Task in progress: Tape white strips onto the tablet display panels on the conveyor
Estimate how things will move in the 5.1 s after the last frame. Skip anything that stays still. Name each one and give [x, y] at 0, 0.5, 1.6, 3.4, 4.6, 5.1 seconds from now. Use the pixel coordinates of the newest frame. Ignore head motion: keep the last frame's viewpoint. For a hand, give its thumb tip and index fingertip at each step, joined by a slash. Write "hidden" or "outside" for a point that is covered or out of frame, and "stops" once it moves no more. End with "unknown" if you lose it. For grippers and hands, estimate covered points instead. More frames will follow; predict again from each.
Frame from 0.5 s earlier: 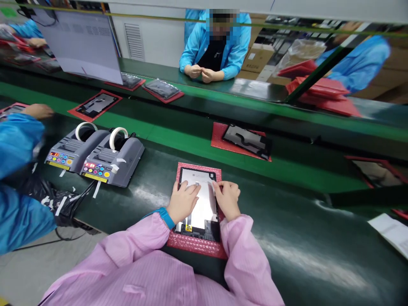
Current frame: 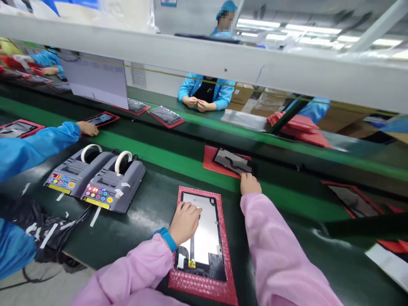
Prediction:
tablet display panel: [233, 162] [214, 159] [235, 255] [200, 234] stops
red bubble wrap sleeve: [224, 163] [203, 160] [198, 250] [200, 240] stops
white tape strip: hidden hidden hidden [39, 198] [191, 223] [189, 224]
white tape strip: hidden hidden hidden hidden [172, 195] [180, 200]
left hand: [198, 218]/[205, 213] [198, 211]/[202, 201] [188, 226]/[184, 220] [60, 194]/[44, 193] [179, 218]/[177, 196] [190, 232]/[188, 204]
right hand: [243, 181]/[237, 178] [230, 176]/[225, 174] [255, 253]/[252, 246] unknown

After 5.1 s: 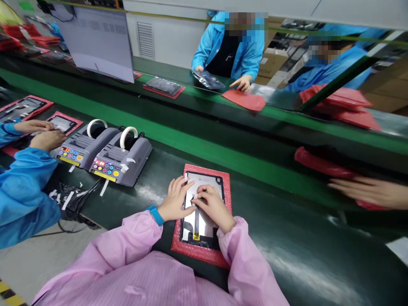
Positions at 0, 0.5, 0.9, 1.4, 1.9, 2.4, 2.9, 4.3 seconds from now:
white tape strip: [185, 178] [192, 182] [197, 187] [222, 190] [205, 193] [203, 192] [203, 193] hidden
left hand: [194, 207]/[193, 182] [193, 210]/[194, 184] [188, 202]/[192, 187] [197, 205]/[205, 197] [197, 205]/[207, 198] [197, 205]/[208, 197] [197, 204]/[208, 197] [214, 219]/[221, 203]
right hand: [193, 198]/[195, 202] [192, 196]/[195, 191] [205, 185]/[202, 184] [227, 187]/[224, 194] [209, 187]/[209, 194] [208, 188]/[209, 195] [207, 188]/[208, 195] [296, 197]/[296, 197]

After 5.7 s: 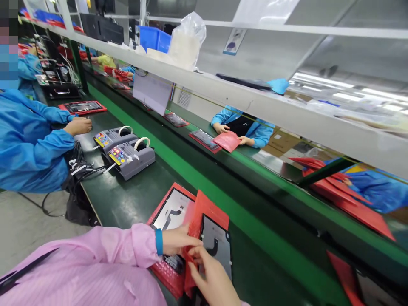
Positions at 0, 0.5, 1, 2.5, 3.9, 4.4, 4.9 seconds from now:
tablet display panel: [215, 251] [216, 280] [207, 260] [176, 216] [172, 217] stops
red bubble wrap sleeve: [205, 236] [210, 244] hidden [169, 219] stops
white tape strip: hidden hidden hidden hidden [76, 142] [140, 172] [175, 209]
left hand: [208, 247]/[205, 233] [210, 269]/[209, 235] unknown
right hand: [194, 262]/[189, 258] outside [226, 304]/[227, 300] [196, 221]/[193, 226] unknown

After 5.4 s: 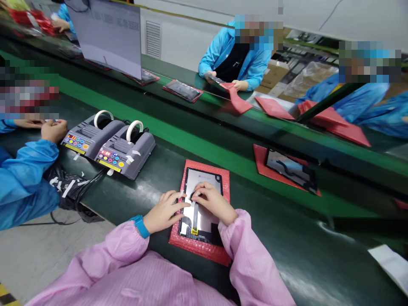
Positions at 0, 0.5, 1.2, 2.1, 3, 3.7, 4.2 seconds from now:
tablet display panel: [291, 169] [291, 169] [291, 169] [291, 169] [291, 169] [236, 145] [210, 161]
red bubble wrap sleeve: [284, 170] [284, 170] [284, 170] [284, 170] [284, 170] [230, 146] [204, 155]
white tape strip: hidden hidden [191, 187] [204, 188] [201, 186] [202, 186] hidden
left hand: [183, 215]/[192, 205] [187, 212]/[195, 205] [180, 208]/[188, 212] [205, 205]/[206, 192] [203, 204]/[207, 192] [203, 202]/[210, 194] [192, 182]/[198, 173]
right hand: [191, 197]/[192, 199] [190, 193]/[191, 197] [194, 186]/[192, 181] [206, 183]/[206, 190] [205, 183]/[210, 186] [246, 161]/[241, 157] [223, 178]/[217, 171]

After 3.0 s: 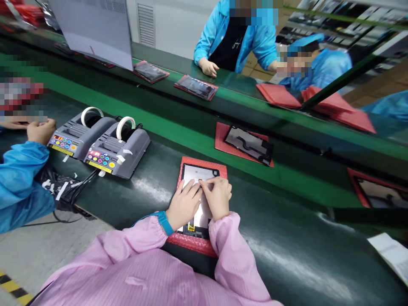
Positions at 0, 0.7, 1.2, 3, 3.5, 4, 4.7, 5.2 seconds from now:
tablet display panel: [247, 144] [236, 138] [209, 158] [203, 207] stops
red bubble wrap sleeve: [243, 144] [229, 139] [202, 151] [201, 209] stops
white tape strip: hidden [102, 174] [102, 174] [103, 175] [100, 175] [177, 219] [204, 228] [204, 240]
left hand: [200, 201]/[204, 189] [200, 199]/[207, 191] [187, 181]/[194, 170] [103, 182]/[112, 180] [100, 174]/[102, 176] [175, 218]/[173, 221] [183, 226]/[197, 231] [187, 217]/[202, 236]
right hand: [202, 180]/[207, 182] [245, 154]/[240, 150] [220, 174]/[215, 166] [250, 204]/[250, 204] [246, 206]/[246, 204] [199, 223]/[196, 215] [207, 225]/[205, 231] [210, 229]/[208, 230]

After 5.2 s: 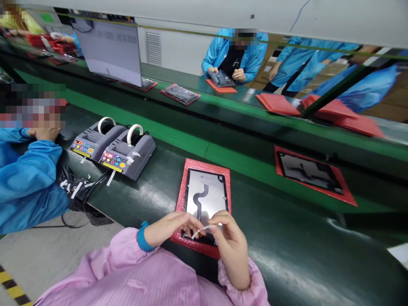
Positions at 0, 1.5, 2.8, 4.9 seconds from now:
white tape strip: [204, 229] [207, 250] [197, 202] [200, 201]
left hand: [189, 211]/[204, 231] [198, 222]/[215, 253] [180, 210]/[186, 213] [83, 157]/[81, 163]
right hand: [211, 223]/[209, 225] [221, 236]/[217, 241] [197, 203]/[198, 205] unknown

